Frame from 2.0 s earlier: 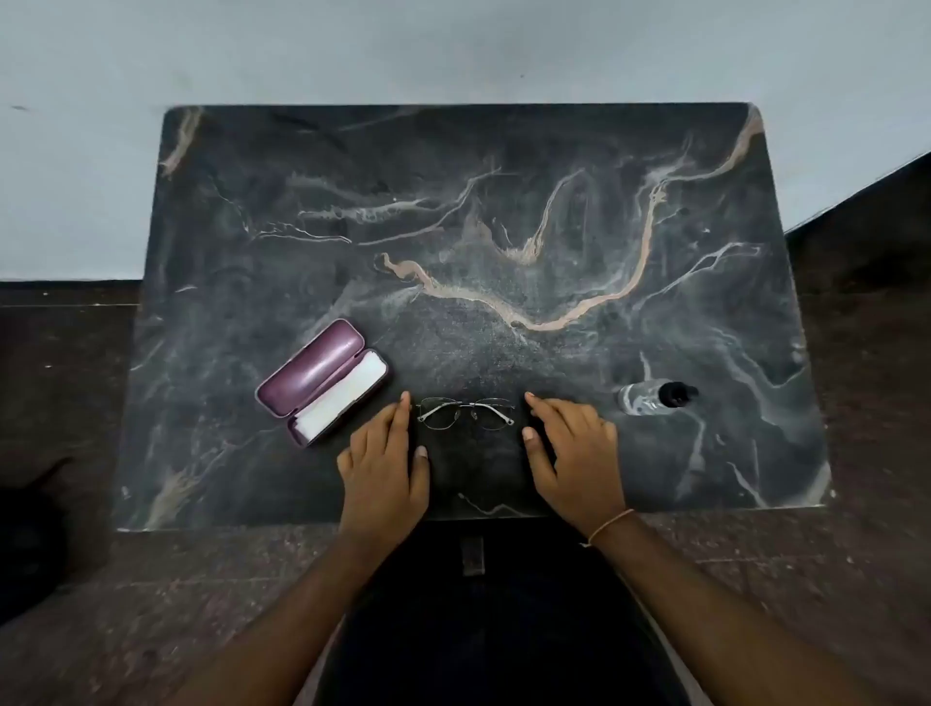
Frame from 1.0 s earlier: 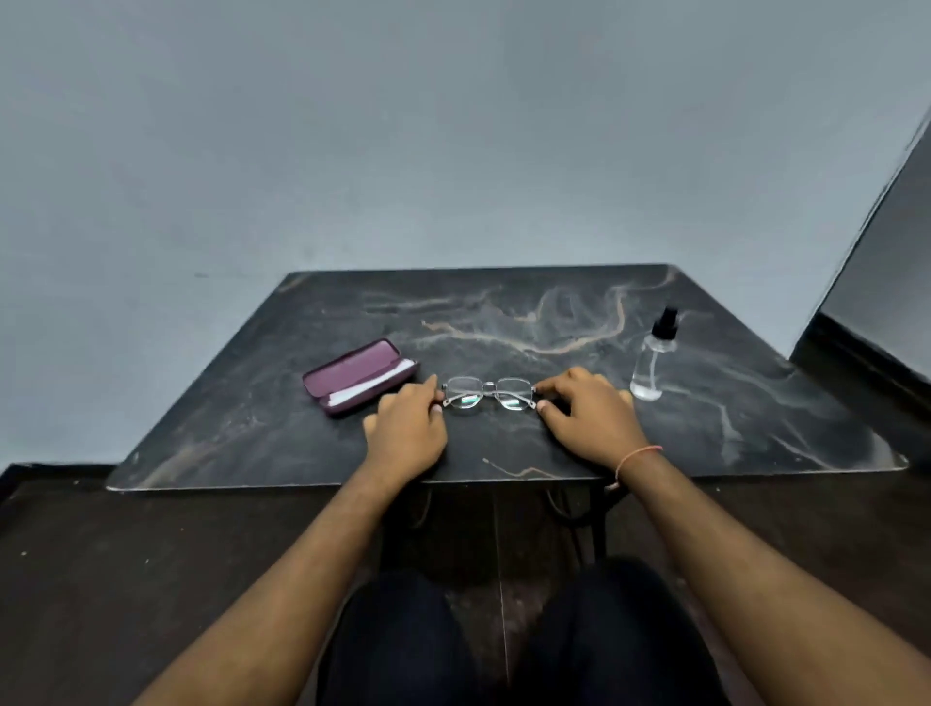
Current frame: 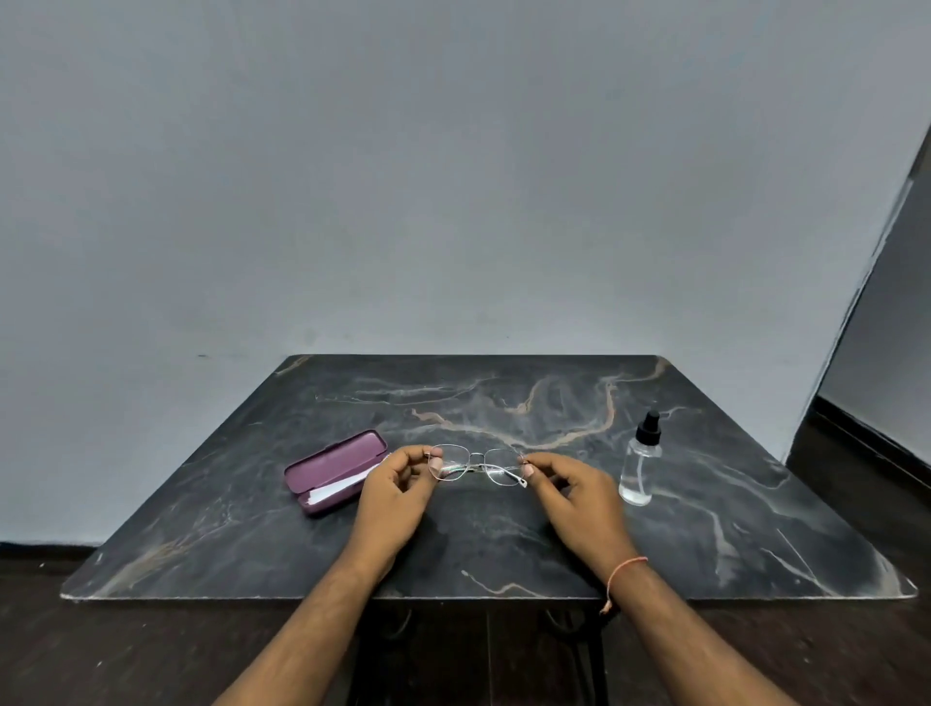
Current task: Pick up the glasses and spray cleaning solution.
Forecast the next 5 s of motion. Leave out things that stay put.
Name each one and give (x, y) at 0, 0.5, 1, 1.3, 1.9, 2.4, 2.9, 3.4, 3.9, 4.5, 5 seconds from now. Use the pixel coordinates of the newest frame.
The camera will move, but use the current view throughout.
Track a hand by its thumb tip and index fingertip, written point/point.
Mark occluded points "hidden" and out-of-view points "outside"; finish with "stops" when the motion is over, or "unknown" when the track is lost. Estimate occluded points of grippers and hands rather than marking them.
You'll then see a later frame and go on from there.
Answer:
thin metal-framed glasses: (479, 463) (476, 459) (484, 457) (484, 451) (493, 453) (502, 456) (504, 461) (495, 455) (489, 450) (479, 441) (479, 442)
clear spray bottle with black nozzle: (640, 463) (640, 463) (640, 463) (640, 463) (640, 463) (640, 463) (640, 463) (640, 463) (630, 455) (554, 465) (535, 479)
left hand: (437, 464)/(442, 454) (444, 455)/(448, 446) (441, 454)/(454, 442) (431, 453)/(444, 431) (430, 463)/(455, 441) (448, 457)/(470, 443) (452, 457)/(461, 472) (445, 452)/(453, 468) (439, 448)/(448, 462) (429, 443)/(442, 457) (429, 443)/(440, 462)
right hand: (527, 470)/(520, 464) (530, 466)/(523, 452) (538, 461)/(534, 445) (539, 458)/(535, 445) (551, 455)/(542, 442) (559, 450)/(553, 433) (560, 449)/(553, 432) (590, 459)/(595, 436) (613, 450)/(661, 405) (545, 452)/(563, 404) (520, 472)/(522, 425)

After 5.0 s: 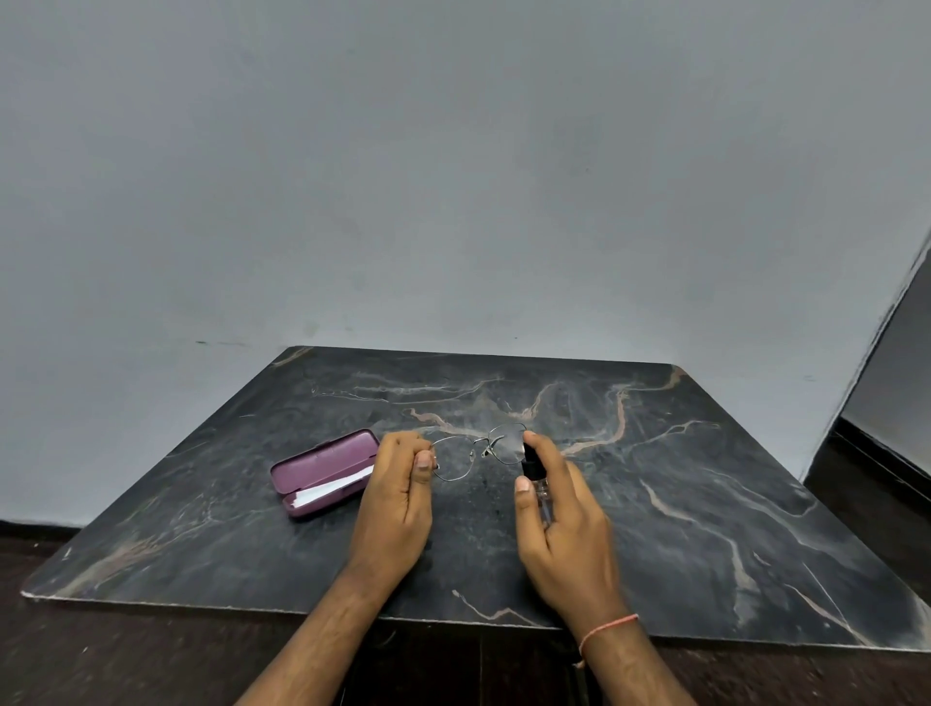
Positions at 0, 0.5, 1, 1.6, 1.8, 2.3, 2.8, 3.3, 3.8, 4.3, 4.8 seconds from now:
clear spray bottle with black nozzle: (538, 492) (536, 494) (512, 506) (507, 509) (514, 504) (499, 532) (497, 533) (536, 520) (544, 524) (552, 526) (585, 500)
right hand: (522, 484)/(527, 433) (520, 486)/(530, 431) (497, 500)/(495, 450) (486, 503)/(486, 450) (494, 496)/(495, 438) (477, 482)/(452, 466) (481, 482)/(462, 511) (524, 472)/(510, 495) (538, 476)/(522, 508) (543, 483)/(530, 491) (595, 471)/(567, 459)

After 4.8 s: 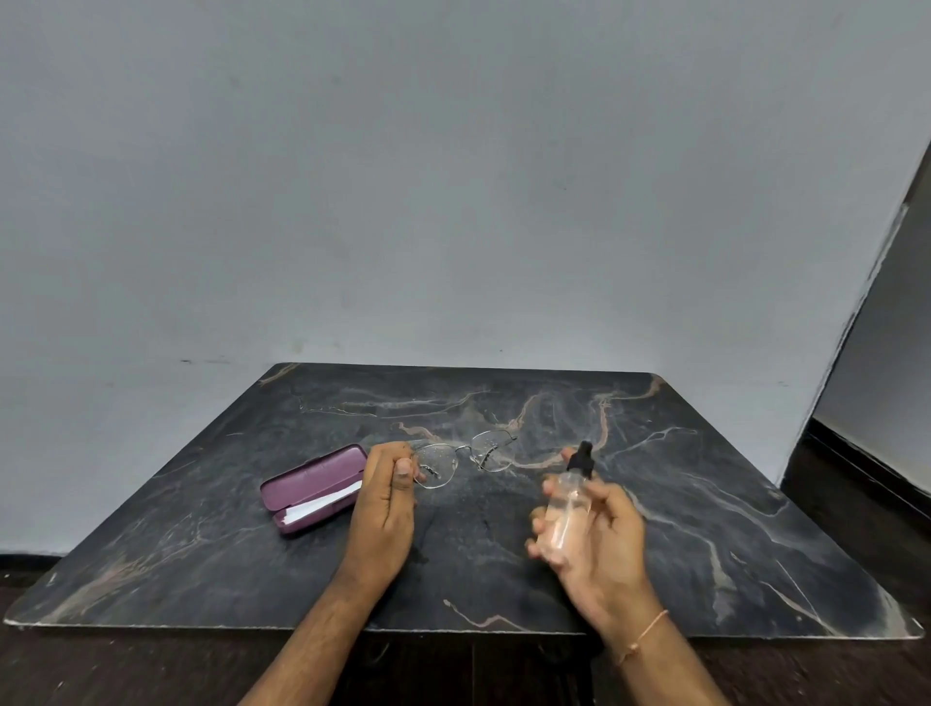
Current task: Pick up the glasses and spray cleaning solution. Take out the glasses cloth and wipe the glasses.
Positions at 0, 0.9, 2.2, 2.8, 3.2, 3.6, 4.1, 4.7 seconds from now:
thin metal-framed glasses: (464, 456) (473, 467) (490, 507) (491, 525) (488, 523) (478, 503) stops
clear spray bottle with black nozzle: (569, 507) (629, 476) stops
left hand: (403, 455)/(423, 469) (412, 459)/(429, 470) (438, 494)/(448, 502) (443, 516)/(453, 514) (421, 512)/(442, 478) (305, 497)/(307, 467) (288, 511)/(287, 487) (291, 510)/(272, 468)
right hand: (577, 478)/(550, 467) (582, 475)/(586, 437) (544, 494)/(529, 482) (542, 507)/(526, 493) (541, 499)/(527, 489) (532, 495)/(535, 471) (450, 482)/(457, 457) (342, 494)/(366, 483)

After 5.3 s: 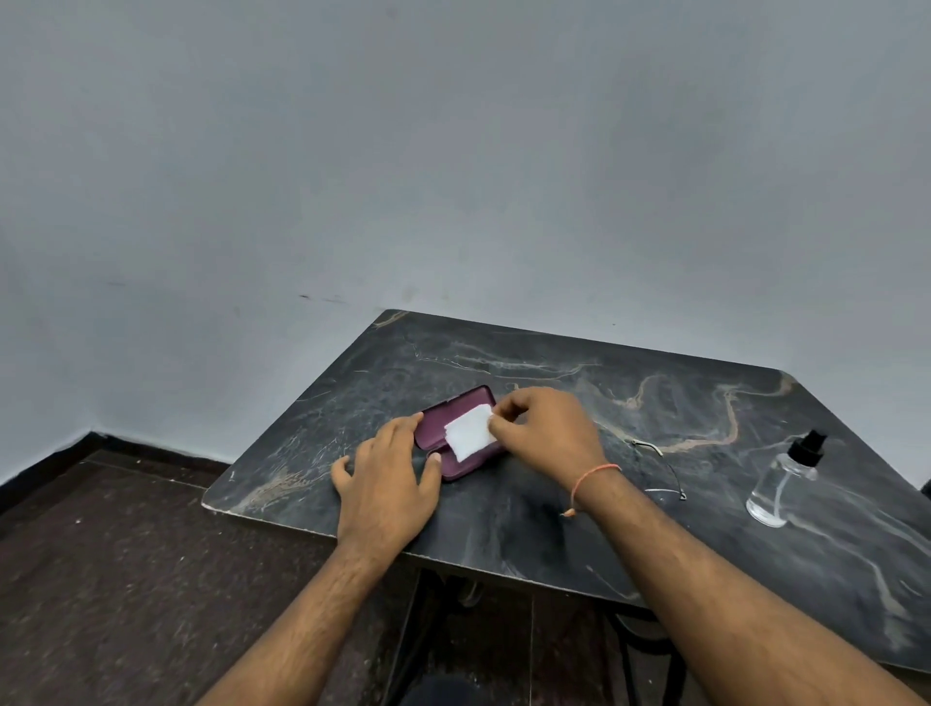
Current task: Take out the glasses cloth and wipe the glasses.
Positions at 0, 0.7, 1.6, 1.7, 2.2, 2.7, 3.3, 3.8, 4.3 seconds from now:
white glasses cloth: (471, 432) (663, 499) (647, 529) (634, 527) (637, 510) (654, 497) (646, 517) (652, 518) (652, 505)
purple glasses case: (458, 432) (490, 434) (472, 436) stops
left hand: (436, 451)/(419, 412) (483, 446)/(485, 435) (632, 490)/(638, 491) (624, 493)/(636, 498) (622, 483)/(636, 485) (635, 505)/(633, 492) (629, 497)/(628, 484) (627, 494)/(626, 486) (619, 475)/(616, 484)
right hand: (495, 421)/(495, 423) (684, 484)/(683, 479) (658, 503)/(654, 482) (656, 502)/(656, 477) (654, 506)/(654, 469) (659, 505)/(668, 463) (661, 509)/(660, 501) (640, 533)/(644, 486) (645, 518)/(644, 483)

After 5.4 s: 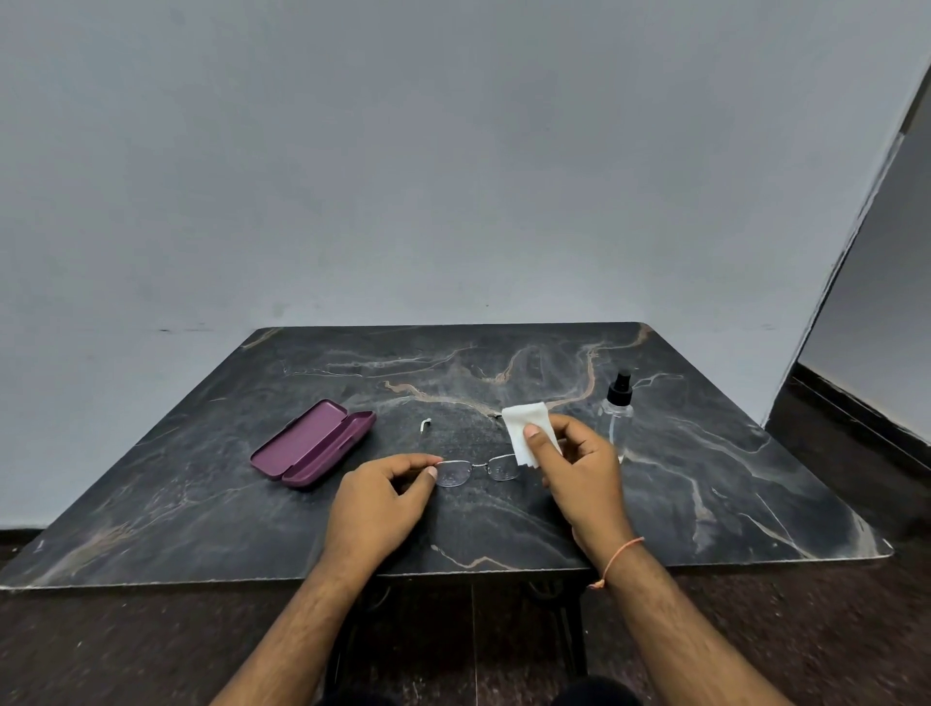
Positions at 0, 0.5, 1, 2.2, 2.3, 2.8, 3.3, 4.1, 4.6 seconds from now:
thin metal-framed glasses: (479, 467) (499, 426) (494, 417) (483, 406) (483, 406) (484, 404) (492, 410) stops
white glasses cloth: (529, 432) (507, 420) (482, 422) (479, 423) (468, 436) (471, 433) (487, 420) (466, 430) (484, 421)
left hand: (434, 467)/(442, 459) (458, 435)/(467, 424) (455, 440)/(464, 424) (437, 427)/(441, 414) (434, 428)/(439, 412) (437, 427)/(442, 413) (446, 433)/(452, 417) (450, 435)/(460, 415) (440, 428)/(445, 412)
right hand: (532, 428)/(531, 420) (516, 428)/(508, 401) (494, 442)/(488, 417) (489, 442)/(480, 421) (481, 454)/(469, 434) (484, 450)/(471, 431) (495, 440)/(485, 414) (481, 450)/(466, 425) (494, 442)/(482, 417)

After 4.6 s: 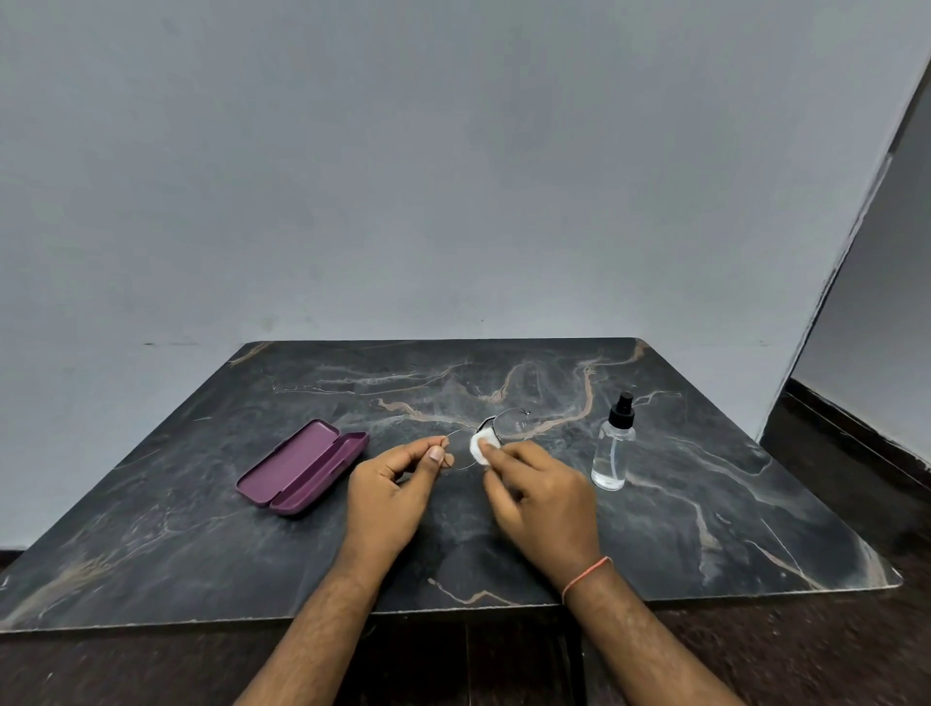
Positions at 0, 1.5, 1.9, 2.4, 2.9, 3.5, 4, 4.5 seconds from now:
thin metal-framed glasses: (493, 434) (495, 440) (494, 441) (484, 443) (480, 442) (479, 442) (469, 435) (470, 435)
white glasses cloth: (483, 445) (466, 460) (460, 465) (529, 424) (516, 428) (516, 427) (498, 440) (517, 430)
left hand: (437, 452)/(442, 436) (443, 459)/(452, 441) (441, 459)/(450, 442) (428, 450)/(434, 438) (428, 447)/(436, 436) (429, 448)/(436, 436) (418, 443)/(424, 433) (420, 444)/(423, 431)
right hand: (494, 467)/(481, 441) (481, 478)/(465, 456) (473, 485)/(457, 463) (532, 445)/(528, 418) (519, 450)/(515, 428) (519, 451)/(514, 426) (504, 462)/(494, 437) (518, 452)/(515, 431)

